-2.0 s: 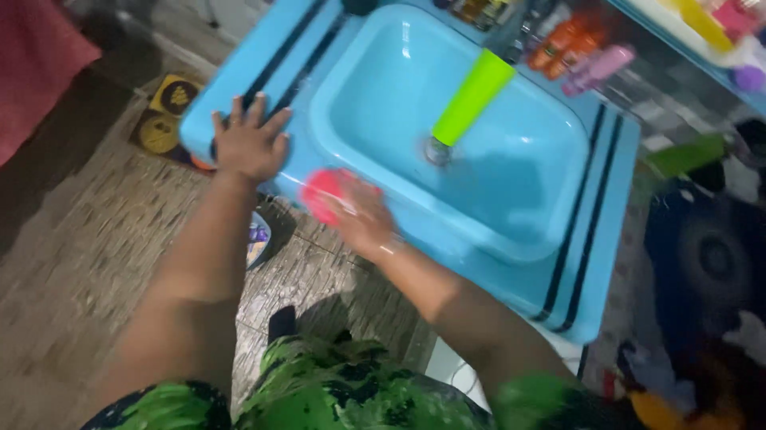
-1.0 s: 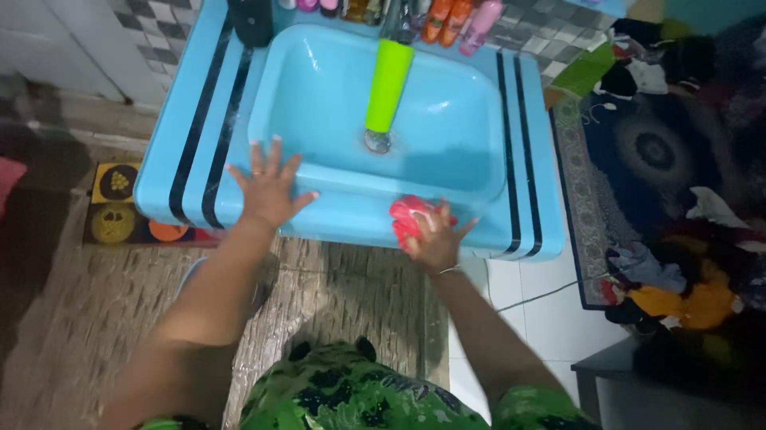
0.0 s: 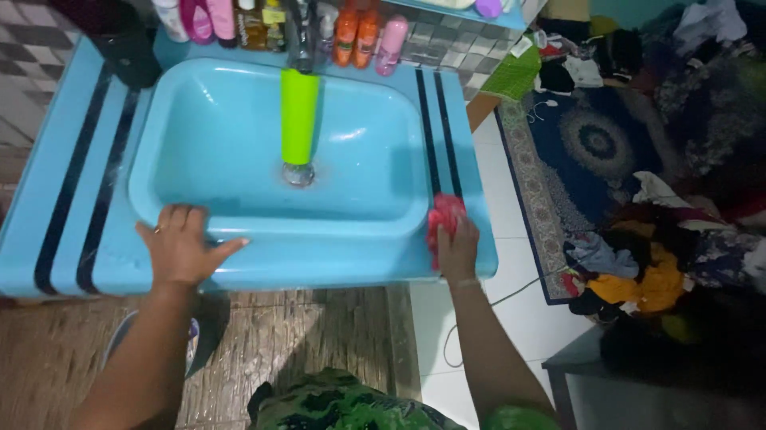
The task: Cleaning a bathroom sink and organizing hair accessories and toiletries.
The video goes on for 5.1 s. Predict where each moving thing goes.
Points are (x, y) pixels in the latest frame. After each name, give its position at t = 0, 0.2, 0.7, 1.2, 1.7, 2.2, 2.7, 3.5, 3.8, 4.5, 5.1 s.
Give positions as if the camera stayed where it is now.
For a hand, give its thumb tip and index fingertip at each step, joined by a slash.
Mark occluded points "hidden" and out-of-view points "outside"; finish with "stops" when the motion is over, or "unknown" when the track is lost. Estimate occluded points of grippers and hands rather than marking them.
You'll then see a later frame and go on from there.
red cleaning cloth: (445, 223) (442, 176) (462, 74) (432, 77) (450, 82) (440, 145) (457, 229) (292, 261) (415, 246) (429, 225) (251, 250)
left hand: (243, 247)/(203, 216) (241, 249)/(202, 217) (235, 261)/(195, 230) (238, 268)/(196, 235) (233, 268)/(191, 236) (234, 255)/(194, 224) (239, 242)/(194, 216) (231, 244)/(224, 214) (229, 241)/(218, 210) (225, 246)/(203, 211) (193, 265)/(196, 245)
right hand: (437, 231)/(442, 216) (438, 190)/(445, 168) (452, 82)/(458, 81) (424, 84)/(427, 73) (442, 90)/(453, 76) (437, 164)/(441, 141) (449, 239)/(458, 231) (286, 281)/(293, 256) (393, 257)/(411, 237) (424, 247)/(435, 225) (252, 274)/(252, 248)

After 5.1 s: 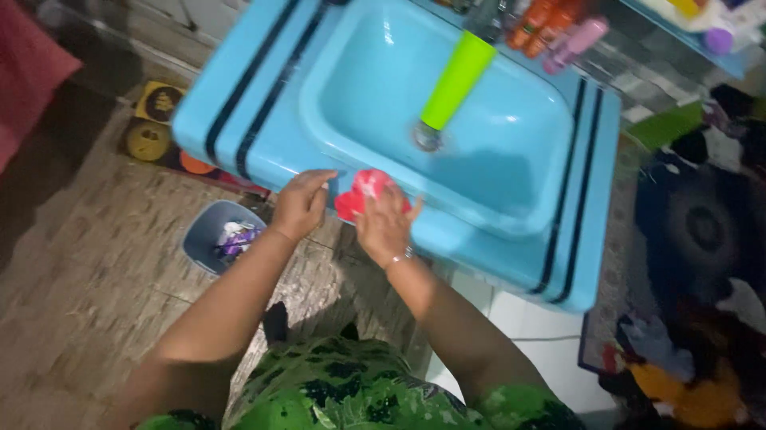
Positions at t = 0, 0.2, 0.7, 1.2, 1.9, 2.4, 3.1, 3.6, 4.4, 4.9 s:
red cleaning cloth: (366, 195) (261, 146) (259, 180) (283, 151) (492, 252) (562, 296) (311, 212) (268, 208) (284, 130) (304, 53)
left hand: (320, 188)/(330, 170) (233, 178)/(237, 163) (100, 193)/(93, 183) (266, 188)/(264, 155) (321, 215)/(333, 163) (323, 215)/(336, 160) (292, 183)/(309, 165) (262, 188)/(255, 129) (256, 130)/(257, 104) (252, 128)/(246, 90)
right hand: (359, 217)/(368, 194) (264, 179)/(257, 138) (267, 200)/(247, 186) (284, 182)/(279, 150) (475, 260)/(504, 244) (565, 290)/(566, 293) (331, 192)/(311, 153) (299, 184)/(280, 164) (280, 151)/(285, 119) (302, 73)/(307, 50)

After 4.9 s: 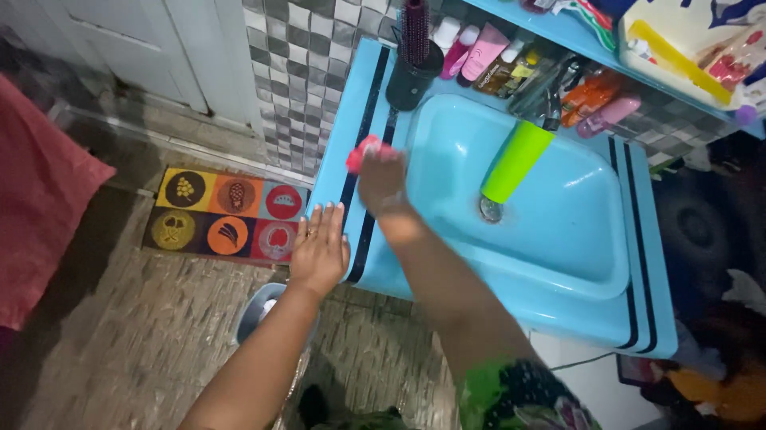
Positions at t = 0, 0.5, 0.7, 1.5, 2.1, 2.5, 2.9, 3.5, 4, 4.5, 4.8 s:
red cleaning cloth: (369, 155) (374, 148) (365, 213) (402, 266) (439, 279) (430, 277) (423, 277) (535, 304) (582, 314) (426, 287) (515, 299)
left hand: (342, 238)/(337, 205) (341, 239)/(336, 204) (341, 242)/(336, 207) (342, 241)/(339, 209) (361, 246)/(356, 216) (362, 248)/(355, 217) (350, 259)/(350, 237) (413, 259)/(407, 217) (418, 267)/(408, 227) (412, 259)/(409, 229) (399, 243)/(406, 223)
right hand: (368, 173)/(371, 152) (376, 160)/(377, 132) (362, 218)/(356, 184) (412, 284)/(403, 255) (456, 287)/(457, 280) (444, 289)/(443, 275) (430, 292)/(429, 271) (536, 305)/(545, 297) (575, 312)/(588, 308) (429, 296)/(449, 276) (509, 303)/(520, 290)

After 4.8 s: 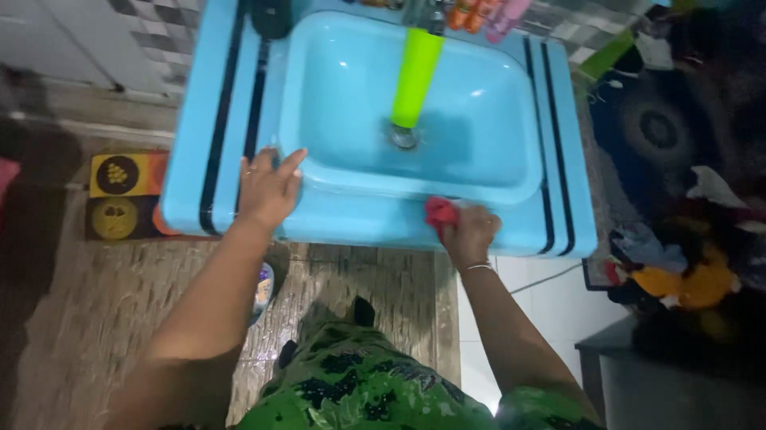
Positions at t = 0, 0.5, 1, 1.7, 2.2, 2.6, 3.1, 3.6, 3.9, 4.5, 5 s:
red cleaning cloth: (442, 215) (305, 195) (262, 122) (271, 149) (269, 145) (267, 64) (260, 87) (252, 131) (249, 129) (252, 157) (252, 157)
dark green mug: (270, 18) (270, 18) (270, 18) (270, 18) (270, 18) (270, 18) (270, 18) (270, 18) outside (270, 43) (305, 78)
left hand: (299, 174)/(303, 151) (272, 182)/(265, 158) (269, 150)/(259, 123) (274, 181)/(279, 160) (277, 179)/(278, 158) (277, 103)/(282, 85) (267, 123)/(270, 105) (268, 171)/(262, 145) (269, 162)/(256, 136) (261, 56)/(203, 4) (307, 68)/(308, 19)
right hand: (436, 220)/(445, 205) (311, 210)/(308, 182) (338, 180)/(339, 149) (335, 188)/(336, 156) (332, 187)/(333, 156) (333, 189)/(334, 157) (331, 189)/(332, 157) (275, 3)/outside outside (287, 56)/(284, 35) (326, 87)/(322, 70)

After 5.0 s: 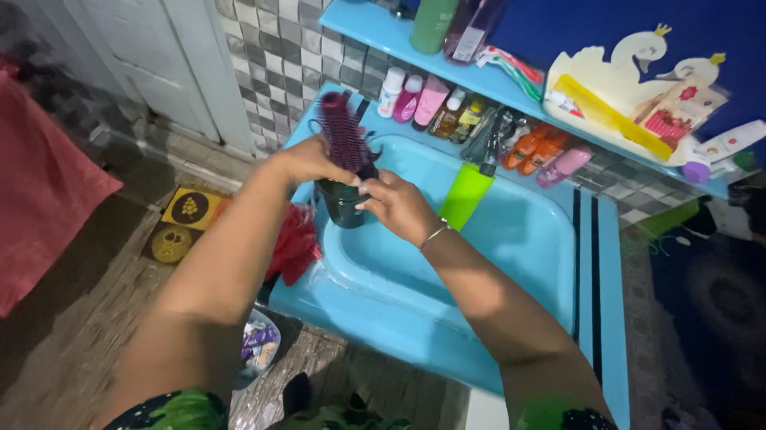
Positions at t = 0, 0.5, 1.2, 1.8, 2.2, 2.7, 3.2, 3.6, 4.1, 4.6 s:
red cleaning cloth: (294, 245) (294, 245) (294, 245) (294, 245) (294, 245) (294, 245) (294, 245) (294, 245) (227, 257) (257, 285)
dark green mug: (347, 197) (350, 173) (332, 107) (348, 117) (319, 108) (301, 75) (304, 64) (272, 78) (229, 83) (247, 172)
bunch of purple hairbrush, toothbrush and scissors: (342, 137) (326, 73) (233, 103) (275, 74) (252, 79) (299, 60) (301, 92) (264, 118) (238, 112) (232, 166)
left hand: (352, 190)/(365, 153) (358, 107)/(361, 101) (270, 127)/(264, 124) (319, 104)/(314, 103) (305, 107)/(302, 113) (314, 93)/(299, 76) (309, 121)/(305, 92) (273, 128)/(272, 109) (249, 134)/(235, 107) (250, 178)/(231, 155)
right hand: (363, 208)/(363, 194) (366, 194)/(370, 180) (370, 101)/(369, 99) (396, 120)/(407, 106) (341, 142)/(356, 124) (345, 136)/(346, 129) (340, 136)/(335, 136) (288, 183)/(289, 174) (249, 276)/(233, 252) (263, 289)/(265, 264)

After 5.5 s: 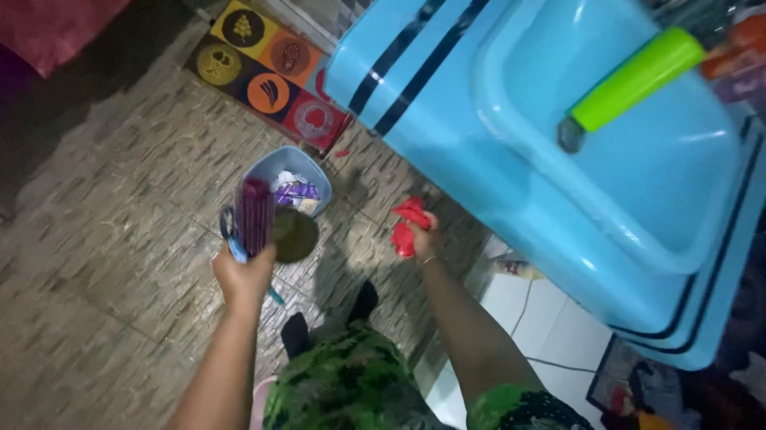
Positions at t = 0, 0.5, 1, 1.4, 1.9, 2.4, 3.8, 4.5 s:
red cleaning cloth: (408, 226) (400, 187) (398, 138) (384, 146) (399, 164) (399, 164) hidden hidden
dark green mug: (291, 235) (284, 264) (291, 262) (295, 267) (302, 233) (416, 30) outside outside
bunch of purple hairbrush, toothbrush and scissors: (251, 233) (251, 264) (261, 258) (264, 262) (261, 220) outside outside outside
lime green tumbler: (637, 79) (637, 79) (637, 79) (637, 79) (637, 79) (637, 79) (638, 107) (625, 99)
left hand: (268, 245)/(255, 241) (267, 273)/(257, 270) (274, 271)/(265, 269) (278, 274)/(270, 270) (279, 239)/(271, 235) (389, 21)/(386, 2) outside outside
right hand: (409, 222)/(421, 210) (411, 183)/(409, 177) (403, 158)/(423, 138) (388, 151)/(403, 136) (369, 244)/(372, 212) (607, 104)/(679, 110) (603, 113)/(648, 97) (612, 91)/(650, 88)

